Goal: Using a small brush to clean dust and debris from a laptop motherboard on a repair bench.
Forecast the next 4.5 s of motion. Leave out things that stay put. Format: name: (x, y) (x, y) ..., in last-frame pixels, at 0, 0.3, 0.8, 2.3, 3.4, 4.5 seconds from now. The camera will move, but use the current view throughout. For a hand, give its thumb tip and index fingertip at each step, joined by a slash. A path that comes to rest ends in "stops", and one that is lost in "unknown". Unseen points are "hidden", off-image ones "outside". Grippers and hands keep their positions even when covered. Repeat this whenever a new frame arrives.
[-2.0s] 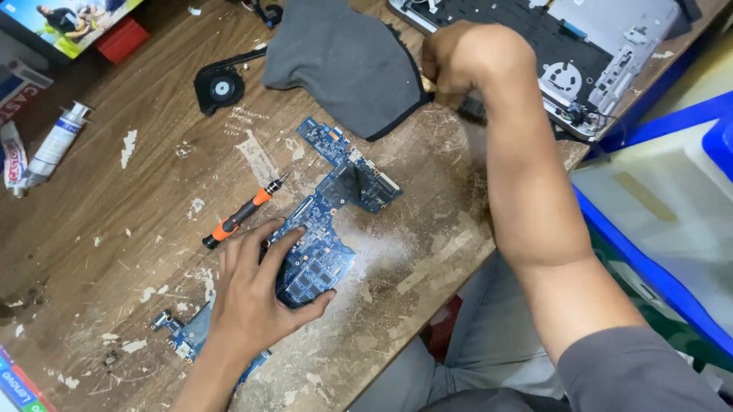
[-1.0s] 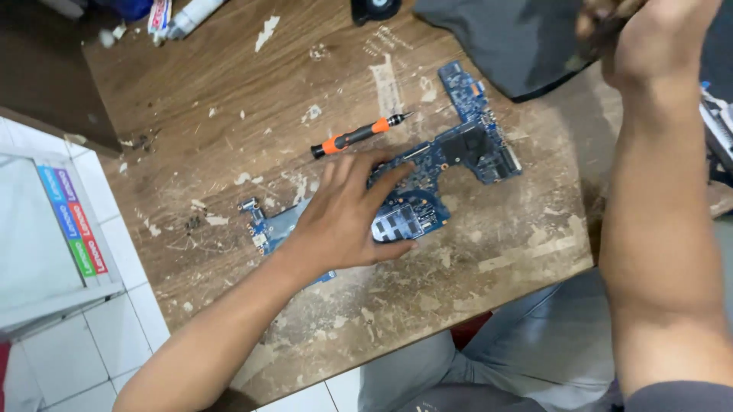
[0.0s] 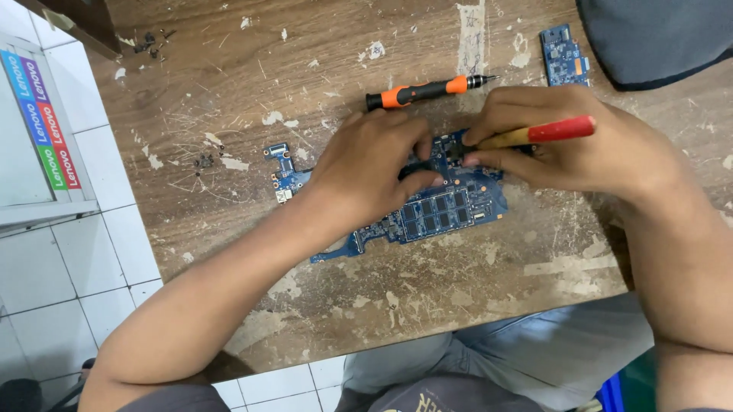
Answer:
small wooden brush with red-tipped handle: (518, 137) (526, 134) (517, 123) (510, 107) (542, 64) (539, 83)
left hand: (439, 186)/(422, 161) (440, 187)/(422, 161) (441, 187)/(424, 158) (443, 183)/(444, 137) (440, 180)/(452, 148) (441, 182)/(459, 161)
right hand: (472, 169)/(473, 152) (470, 162)/(482, 148) (471, 153)/(474, 141) (469, 129)/(489, 131) (483, 90)/(498, 84) (474, 109)/(488, 103)

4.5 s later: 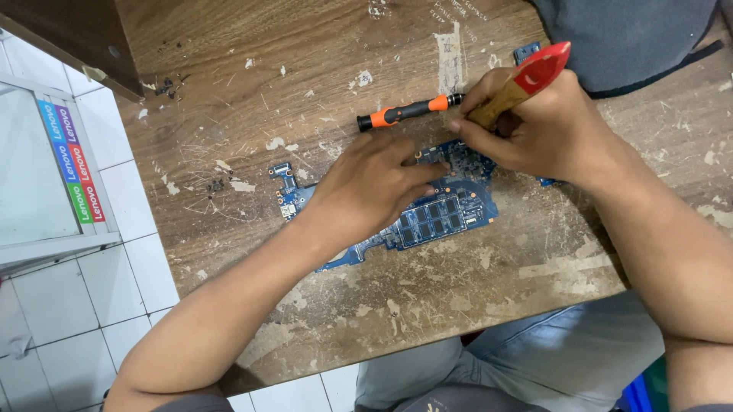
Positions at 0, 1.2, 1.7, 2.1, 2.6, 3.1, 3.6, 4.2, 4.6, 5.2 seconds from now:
small wooden brush with red-tipped handle: (506, 98) (492, 124) (485, 134) (483, 135) (495, 122) (495, 133) (485, 133) (488, 130) (496, 124) (498, 131)
left hand: (430, 193)/(445, 173) (429, 197)/(414, 150) (425, 197)/(410, 156) stops
right hand: (451, 125)/(463, 119) (442, 155)/(449, 144) (437, 165)/(441, 151) (439, 165)/(447, 156) (449, 143)/(456, 137) (457, 169)/(451, 156) (453, 160)/(447, 149) (454, 152)/(457, 145) (459, 152)/(462, 142) (459, 176)/(461, 170)

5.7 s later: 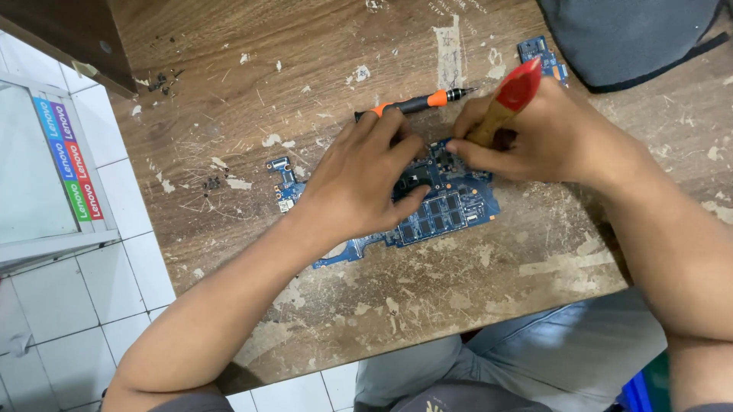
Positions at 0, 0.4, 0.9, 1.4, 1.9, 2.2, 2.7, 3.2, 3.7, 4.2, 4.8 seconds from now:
small wooden brush with red-tipped handle: (495, 117) (504, 136) (526, 135) (530, 121) (508, 146) (503, 136) (513, 129) (520, 113) (485, 143) (501, 123) (473, 141)
left hand: (425, 193)/(414, 156) (425, 194)/(414, 159) (426, 194)/(414, 159) (425, 194)/(415, 159) (428, 195)/(416, 160) (428, 195)/(416, 160) (428, 197)/(420, 161) (428, 196)/(416, 161) (429, 197)/(410, 161) (429, 197)/(413, 141) (431, 196)/(418, 126)
right hand: (451, 152)/(459, 145) (448, 178)/(462, 156) (463, 177)/(510, 154) (451, 150)/(497, 131) (449, 177)/(493, 164) (446, 161)/(480, 148) (446, 140)/(495, 125) (448, 158)/(453, 134) (456, 170)/(442, 147) (447, 160)/(430, 140) (436, 155)/(426, 135)

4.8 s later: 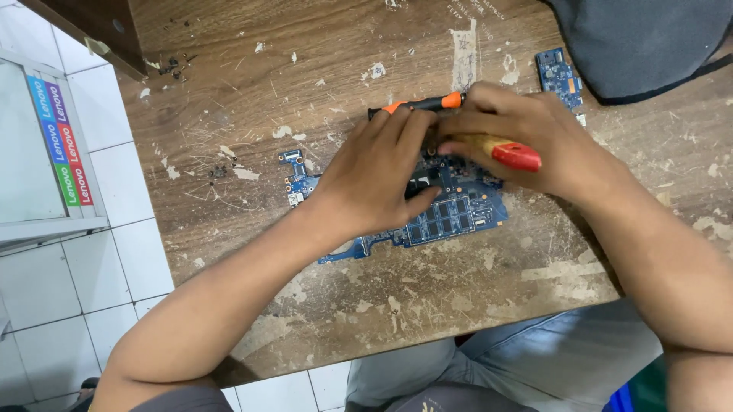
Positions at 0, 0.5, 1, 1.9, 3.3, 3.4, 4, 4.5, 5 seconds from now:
small wooden brush with red-tipped handle: (487, 144) (508, 132) (537, 117) (515, 130) (464, 161) (470, 163) (503, 134) (497, 155) (476, 173)
left hand: (440, 197)/(432, 126) (441, 197)/(434, 119) (441, 196)/(436, 118) (439, 197)/(433, 124) (438, 193)/(435, 124) (438, 193)/(432, 128) (442, 195)/(435, 121) (436, 226)/(439, 129) (435, 225)/(431, 147)
right hand: (449, 155)/(440, 135) (452, 156)/(443, 134) (472, 153)/(462, 138) (457, 161)/(445, 150) (431, 178)/(430, 165) (428, 182)/(423, 166) (449, 159)/(452, 150) (447, 195)/(444, 184) (437, 195)/(458, 191)

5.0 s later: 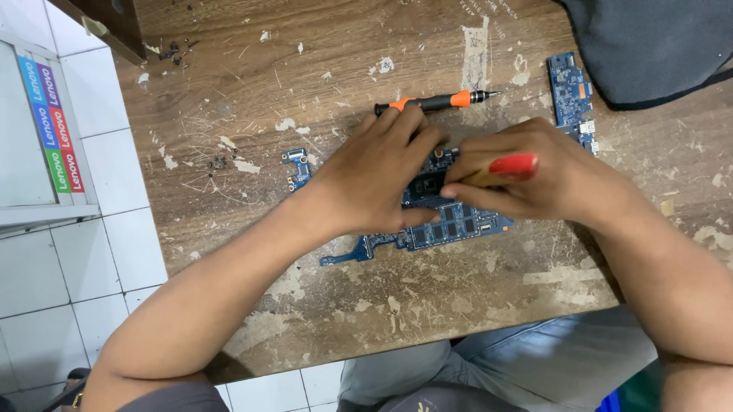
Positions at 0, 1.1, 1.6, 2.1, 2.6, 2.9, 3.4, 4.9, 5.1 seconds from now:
small wooden brush with red-tipped handle: (483, 174) (498, 145) (495, 149) (493, 148) (485, 167) (477, 178) (485, 167) (467, 145) (452, 170)
left hand: (437, 225)/(437, 146) (436, 226)/(433, 147) (438, 226)/(442, 125) (440, 223)/(445, 121) (438, 224)/(445, 122) (438, 223)/(446, 123) (440, 224)/(444, 122) (436, 223)/(444, 123) (435, 224)/(449, 116)
right hand: (442, 195)/(464, 192) (449, 170)/(441, 148) (452, 156)/(442, 134) (457, 168)/(455, 149) (443, 185)/(437, 167) (437, 189)/(428, 169) (443, 183)/(433, 161) (435, 167)/(439, 150) (425, 180)/(424, 164)

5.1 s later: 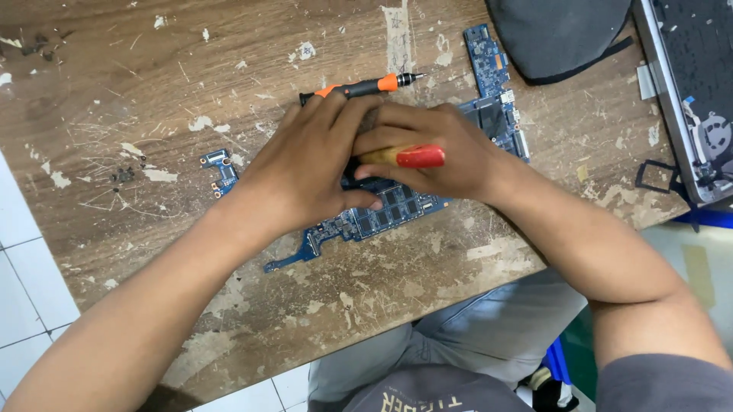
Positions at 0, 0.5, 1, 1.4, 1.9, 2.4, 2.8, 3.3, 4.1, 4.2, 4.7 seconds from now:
small wooden brush with red-tipped handle: (389, 157) (399, 148) (424, 99) (426, 126) (436, 111) (428, 128) (425, 138) (434, 148) (416, 152) (416, 146) (403, 137)
left hand: (381, 214)/(381, 101) (382, 215)/(380, 101) (384, 216)/(378, 100) (384, 215)/(377, 93) (383, 215)/(377, 93) (384, 215)/(376, 90) (385, 215)/(377, 88) (382, 210)/(364, 87) (381, 207)/(356, 85) stops
right hand: (363, 170)/(360, 153) (375, 168)/(367, 149) (387, 138)/(382, 122) (387, 140)/(374, 120) (382, 142)/(375, 125) (383, 146)/(369, 136) (379, 152)/(365, 136) (373, 161)/(361, 144) (364, 168)/(351, 151) (370, 159)/(362, 146) (374, 150)/(383, 147)

